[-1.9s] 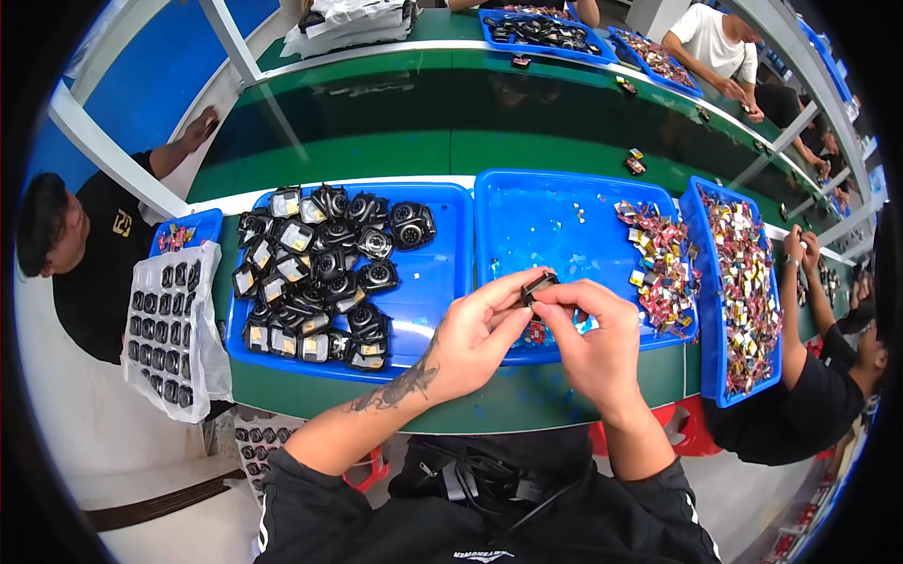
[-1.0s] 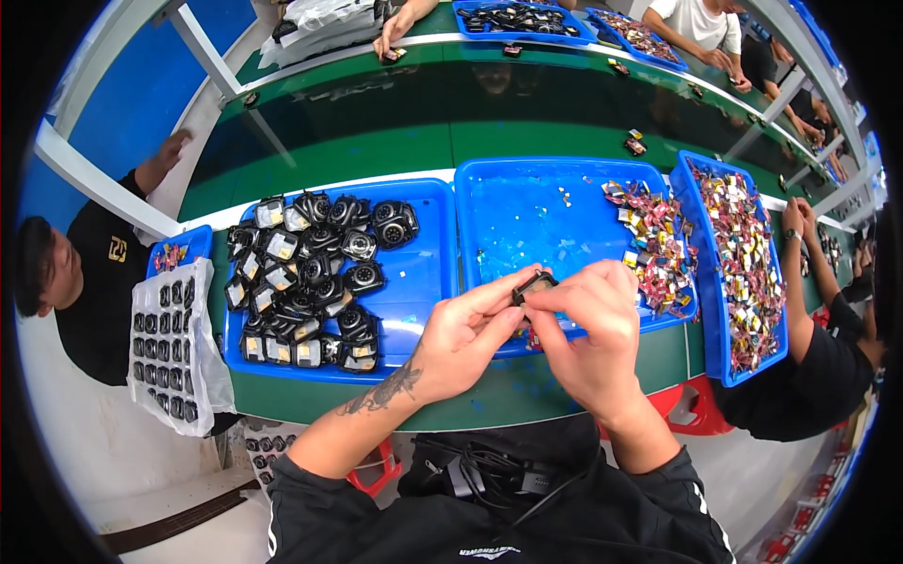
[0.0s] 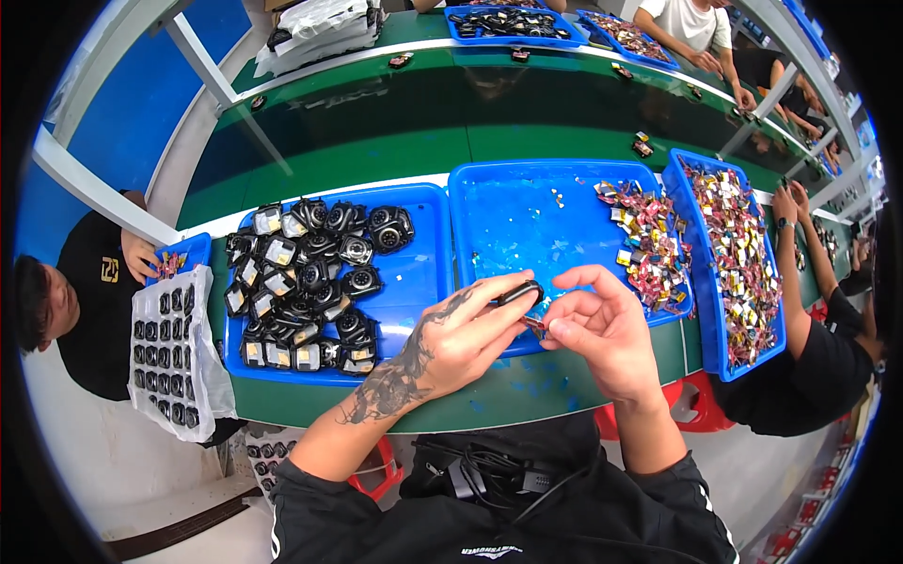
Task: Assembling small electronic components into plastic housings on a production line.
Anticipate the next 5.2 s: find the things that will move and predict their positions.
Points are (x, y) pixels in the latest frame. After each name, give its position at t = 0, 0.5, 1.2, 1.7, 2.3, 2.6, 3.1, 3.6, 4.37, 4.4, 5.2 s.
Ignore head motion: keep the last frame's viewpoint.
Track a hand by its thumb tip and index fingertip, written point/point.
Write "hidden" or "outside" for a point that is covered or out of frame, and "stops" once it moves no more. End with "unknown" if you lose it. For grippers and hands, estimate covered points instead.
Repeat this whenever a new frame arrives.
black watch housing with red circuit board: (519, 298) (532, 316) (526, 303) (500, 282) (517, 137) (538, 134) stops
black plastic watch housing: (391, 228) (391, 228) (391, 228) (391, 228) (396, 220) (489, 268) (495, 276) (489, 287) (480, 284) (483, 286) (496, 297)
small red circuit board with battery: hidden hidden hidden hidden hidden hidden hidden (546, 280) (549, 301) (543, 302) (531, 326)
left hand: (518, 323)/(531, 296) (524, 333)/(532, 318) (525, 332)/(536, 294) (518, 305)/(503, 240) (423, 258)/(429, 235) (485, 302)/(516, 279) (489, 264)/(497, 250) (528, 311)/(530, 287) (523, 324)/(523, 290) (525, 331)/(525, 297) (526, 330)/(525, 317)
right hand: (554, 322)/(556, 280) (563, 319)/(581, 256) (546, 321)/(569, 262) (525, 296)/(537, 243) (516, 134)/(530, 126) (489, 245)/(475, 269) (617, 197)/(634, 194) (547, 288)/(557, 280) (541, 307)/(539, 291) (539, 311)/(537, 294) (531, 313)/(535, 319)

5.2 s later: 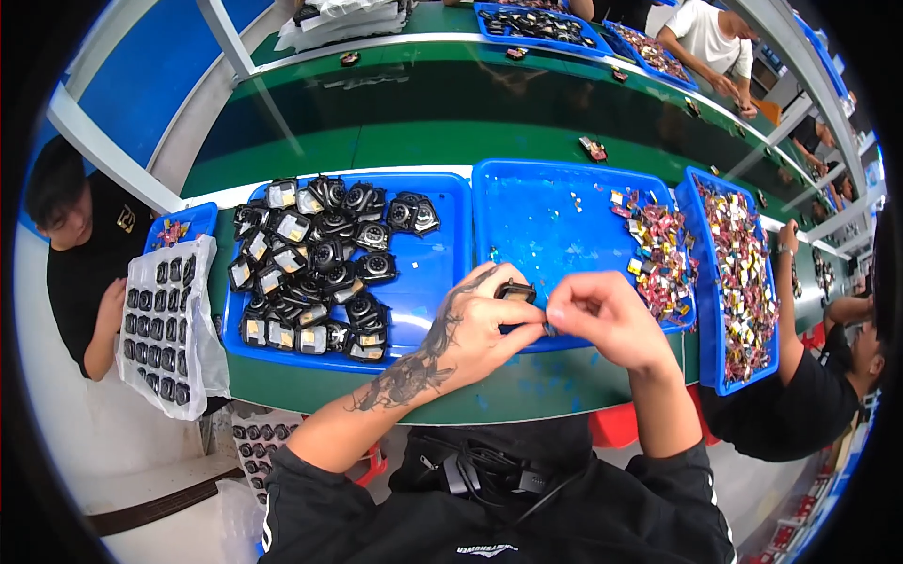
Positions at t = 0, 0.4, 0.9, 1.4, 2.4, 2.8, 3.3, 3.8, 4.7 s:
black plastic watch housing: (515, 296) (504, 284) (539, 277) (546, 279) (542, 286) (535, 298) (532, 303) (546, 293) (555, 136)
small red circuit board with battery: (545, 327) (540, 307) (545, 300) (546, 309) (559, 325) (557, 312) (548, 300) (553, 289) (556, 130)
left hand: (539, 331)/(540, 318) (533, 316)/(534, 300) (530, 307)/(537, 250) (532, 312)/(545, 261) (527, 315)/(551, 292) (518, 316)/(540, 300) (532, 323)/(537, 316) (539, 320)/(545, 270) (409, 258)/(412, 210)
right hand: (548, 314)/(550, 321) (548, 314)/(544, 293) (549, 296)/(544, 280) (544, 300)/(548, 293) (566, 317)/(570, 303) (560, 315)/(559, 304) (558, 319)/(563, 308) (552, 309)/(575, 283) (544, 149)/(556, 136)

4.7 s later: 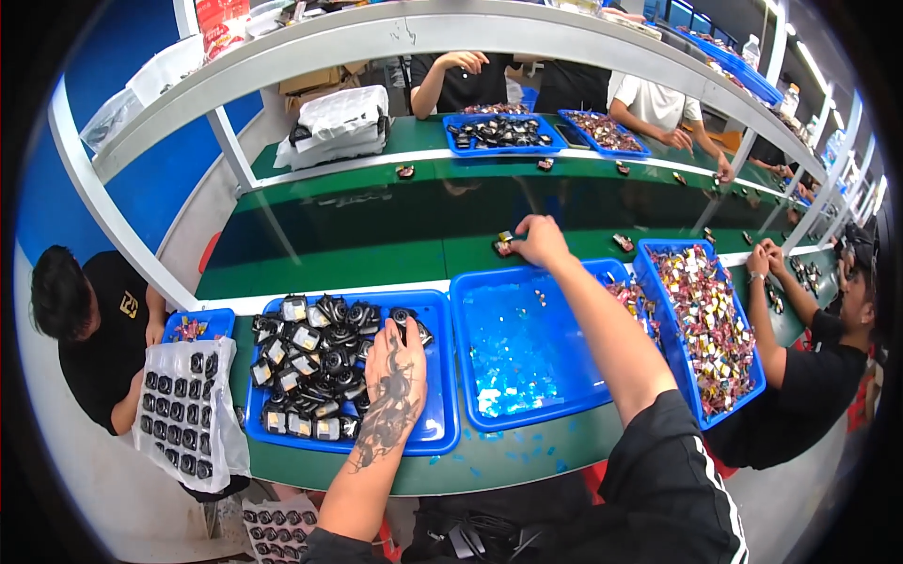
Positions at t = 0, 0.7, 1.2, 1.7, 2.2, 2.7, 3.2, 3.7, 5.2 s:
black plastic watch housing: (505, 247) (525, 251) stops
small red circuit board with battery: (504, 243) (525, 248) stops
black plastic watch housing: (402, 323) (464, 345) (484, 351) (489, 363) (485, 367) (488, 381) (466, 356) (462, 352) (454, 351)
small red circuit board with battery: hidden (588, 275) (538, 353) (517, 379) (519, 388) (518, 394) (499, 383) (497, 379) (488, 375)
left hand: (403, 357)/(402, 317) (468, 350)/(466, 320) (515, 381)/(526, 345) (515, 394)/(510, 385) (512, 397)/(509, 388) (507, 398)/(507, 388) (499, 380)/(499, 376) (491, 373)/(496, 371) (487, 364)/(493, 364)
right hand: (511, 249)/(521, 234) (593, 265)/(604, 264) (560, 345)/(555, 332) (528, 376)/(525, 368) (526, 379)/(524, 387) (523, 352)/(522, 355) (572, 445)/(567, 428) (553, 477)/(540, 442) (556, 333)/(552, 321)

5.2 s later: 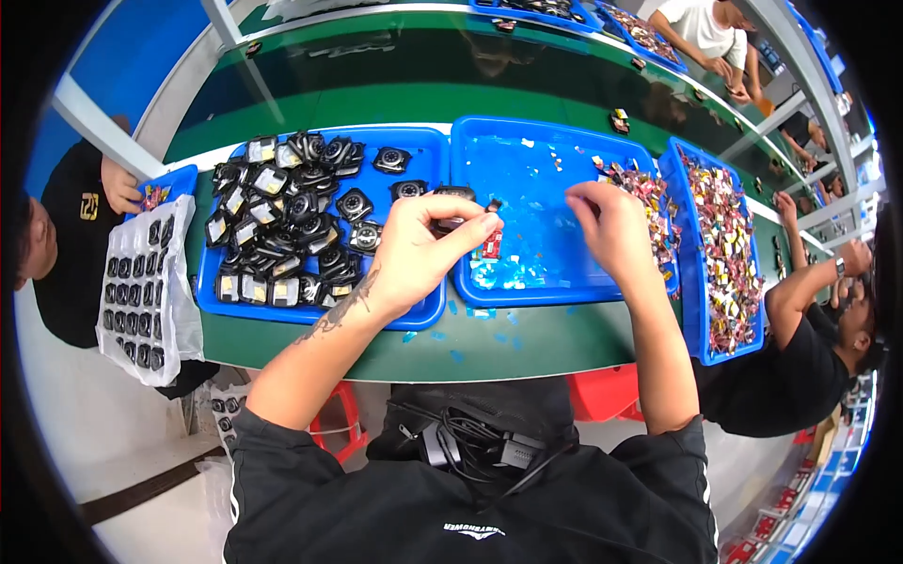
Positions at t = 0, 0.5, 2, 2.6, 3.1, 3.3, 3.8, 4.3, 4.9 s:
black plastic watch housing: (453, 197) (460, 200) (457, 197) (460, 201) (462, 196) (462, 199) (472, 207) (471, 208) (468, 220)
small red circuit board with battery: (491, 237) (497, 240) (488, 240) (492, 244) (491, 239) (488, 243) (502, 255) (502, 253) (497, 262)
left hand: (492, 221)/(498, 225) (496, 227)/(502, 230) (490, 222)/(494, 226) (494, 227)/(499, 230) (494, 223)/(497, 228) (488, 226)/(492, 229) (501, 237)/(504, 241) (502, 239)/(506, 241) (501, 248)/(504, 252)
right hand: (571, 207)/(569, 193) (478, 388)/(471, 314) (579, 210)/(570, 200) (565, 374)/(564, 343) (599, 357)/(598, 344) (598, 237)/(599, 222) (606, 238)/(609, 227) (533, 384)/(538, 375) (599, 271)/(607, 276)

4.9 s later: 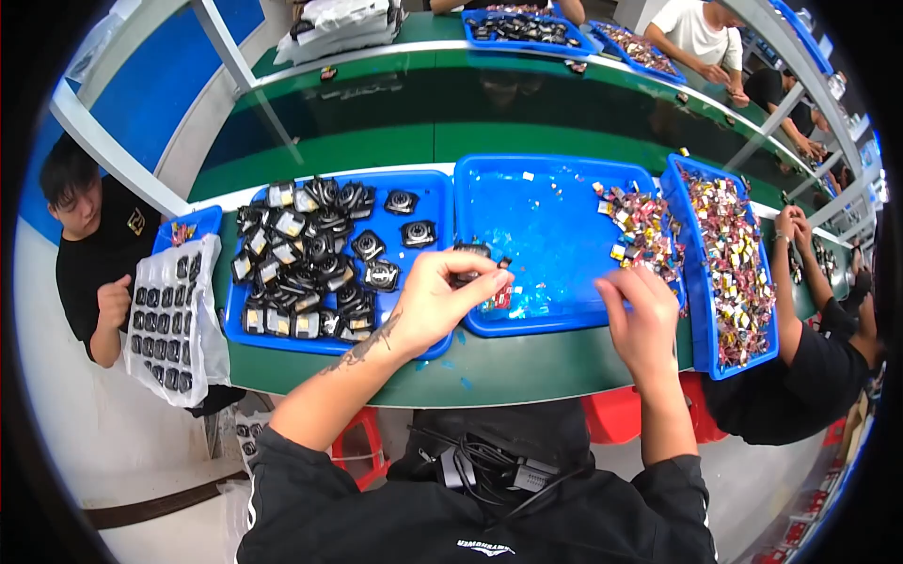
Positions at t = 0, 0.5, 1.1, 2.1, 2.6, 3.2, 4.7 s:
black plastic watch housing: (471, 254) (469, 249) (457, 229) (482, 244) (498, 242) (507, 255) (507, 259)
small red circuit board with battery: (499, 292) (499, 283) (513, 285) (490, 265) (500, 268) (511, 277) (508, 278)
left hand: (502, 278)/(506, 282) (502, 277)/(508, 279) (480, 250)/(476, 211) (492, 262)/(504, 235) (500, 271)/(515, 239) (500, 279)/(519, 250) (514, 294)/(525, 269)
right hand: (600, 295)/(607, 299) (541, 266)/(539, 251) (537, 282)/(526, 265) (514, 269)/(517, 258) (513, 271)/(515, 262) (515, 277)/(539, 276) (523, 291)/(532, 272)

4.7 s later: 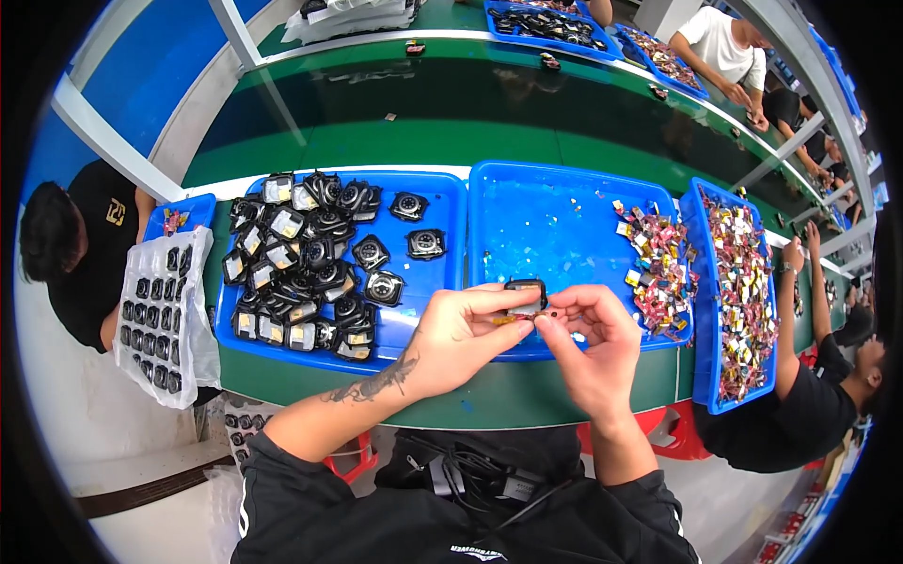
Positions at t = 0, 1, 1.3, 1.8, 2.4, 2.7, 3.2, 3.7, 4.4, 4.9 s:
black plastic watch housing: (525, 296) (521, 293) (516, 281) (554, 149) (601, 150) stops
small red circuit board with battery: (525, 317) (511, 303) (506, 290) (547, 145) (596, 145) stops
black plastic watch housing: (426, 244) (426, 244) (426, 244) (426, 244) (454, 227) (456, 256) (510, 258) (504, 278) (504, 288) (510, 291)
small red circuit board with battery: hidden hidden hidden hidden hidden hidden (634, 216) (542, 308) stops
left hand: (525, 325)/(539, 298) (519, 314)/(516, 261) (520, 309)/(503, 240) unknown
right hand: (535, 323)/(546, 303) (530, 312)/(551, 278) (540, 289)/(558, 248) (556, 157)/(572, 140) (448, 231)/(464, 233) (450, 248)/(445, 256) (645, 212)/(647, 208) (557, 278)/(562, 271) (544, 286)/(553, 286) (549, 292)/(554, 289)

